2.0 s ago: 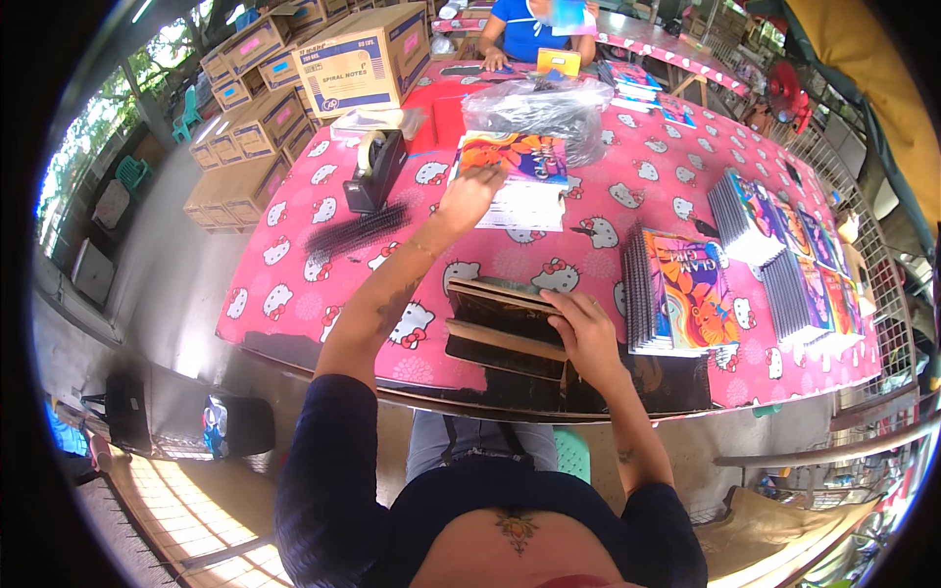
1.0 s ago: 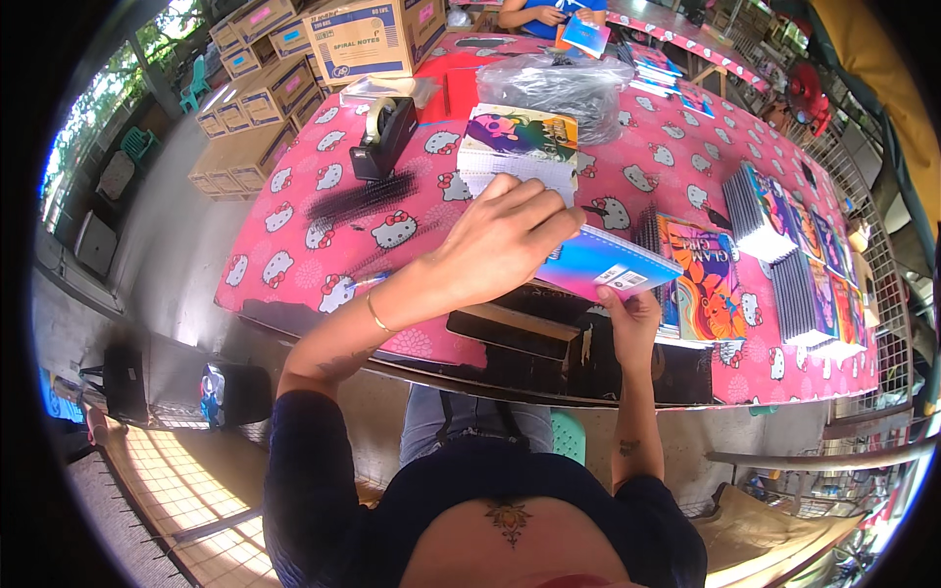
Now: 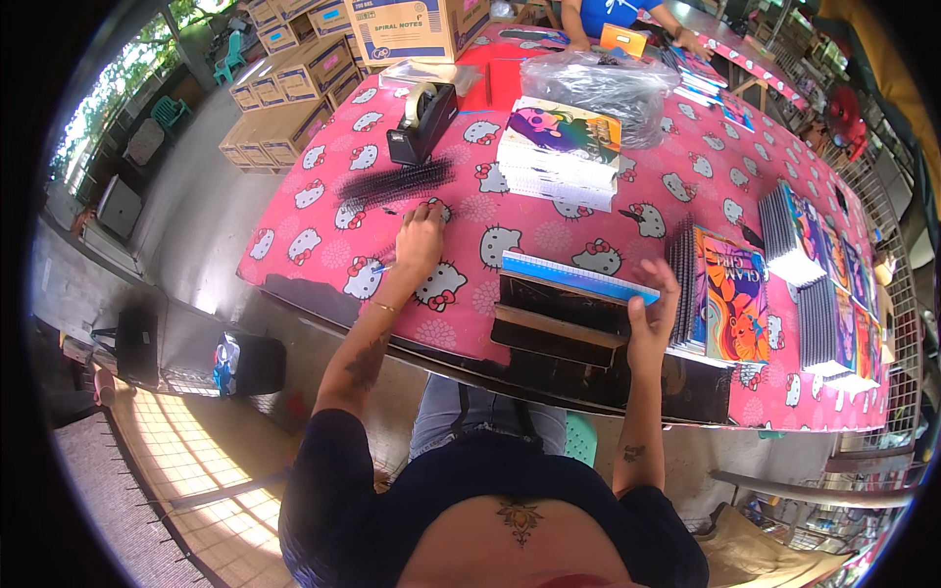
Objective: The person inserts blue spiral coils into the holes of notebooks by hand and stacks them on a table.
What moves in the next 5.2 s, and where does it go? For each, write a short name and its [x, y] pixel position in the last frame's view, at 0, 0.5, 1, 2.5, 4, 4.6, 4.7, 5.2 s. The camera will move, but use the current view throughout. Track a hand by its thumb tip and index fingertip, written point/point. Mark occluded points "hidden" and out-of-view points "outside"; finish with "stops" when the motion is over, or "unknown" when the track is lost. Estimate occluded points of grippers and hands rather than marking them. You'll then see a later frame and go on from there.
colorful notebook with blue back cover: [578, 281] [581, 283] [580, 285] [574, 281] [567, 283] [550, 281] stops
thin dark spiral coil: [419, 215] [441, 259] [441, 260] [453, 258] [475, 259] [486, 260] [481, 264] [472, 259]
left hand: [447, 226]/[442, 205] [487, 264]/[488, 246] [485, 258]/[476, 262] [520, 258]/[512, 247] [524, 327]/[519, 266] [545, 299]/[531, 258] [536, 303]/[524, 271] [525, 276]/[519, 262]
right hand: [627, 294]/[641, 270] [523, 267]/[526, 253] [519, 262]/[526, 257] [546, 266]/[542, 255] [569, 284]/[563, 259] [576, 291]/[571, 275] [577, 290]/[573, 276] [581, 289]/[579, 277]

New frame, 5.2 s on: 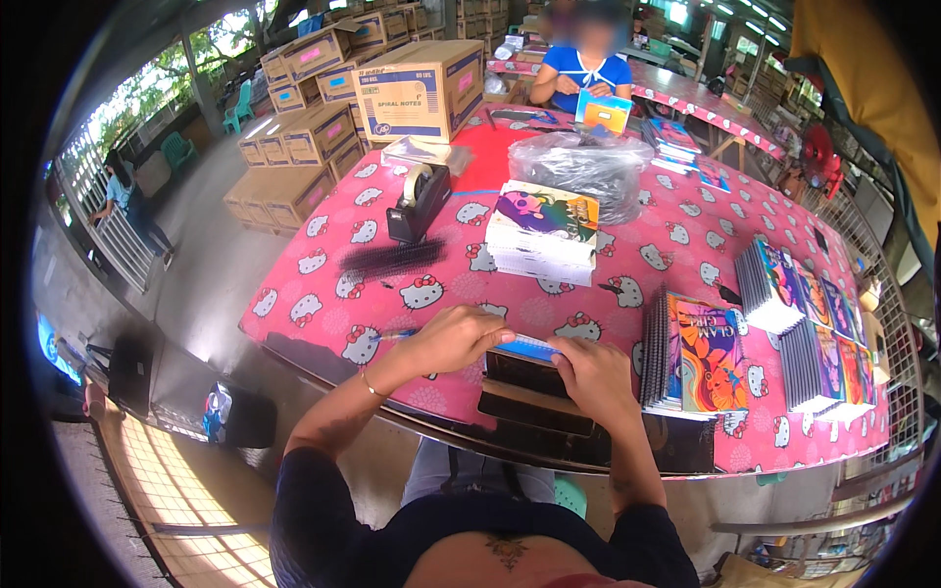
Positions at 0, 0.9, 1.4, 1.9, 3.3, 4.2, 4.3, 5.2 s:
colorful notebook with blue back cover: [532, 350] [557, 355] [560, 356] [549, 353] [564, 352] [555, 361] [553, 357] [538, 349]
thin dark spiral coil: [459, 331] [476, 331] [496, 331] [485, 333] [547, 338] [530, 339] stops
left hand: [507, 346]/[502, 334] [518, 344]/[517, 329] [513, 342]/[516, 308] [532, 384]/[526, 331] [586, 386]/[589, 324] [561, 365]/[567, 348] [561, 363]/[564, 348] [565, 419]/[567, 359]
right hand: [559, 356]/[556, 345] [533, 348]/[537, 340] [527, 347]/[533, 341] [560, 357]/[560, 343] [595, 368]/[600, 350] [576, 373]/[583, 363] [576, 373]/[582, 362] [572, 370]/[585, 354]

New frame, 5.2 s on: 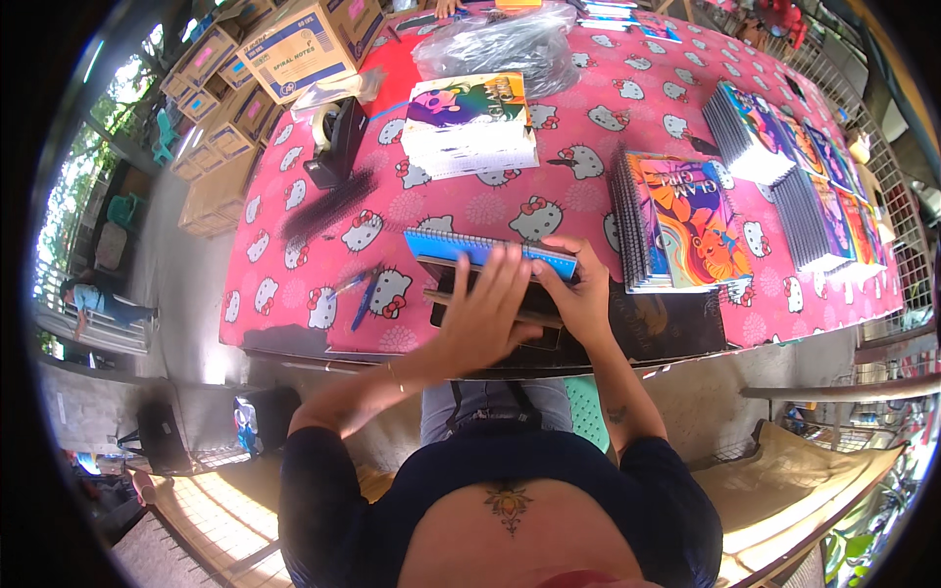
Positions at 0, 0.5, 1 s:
left hand: [542, 325]/[525, 257] [554, 306]/[524, 234] [529, 275]/[529, 252]
right hand: [534, 268]/[545, 245] [547, 282]/[543, 260] [545, 281]/[542, 261]

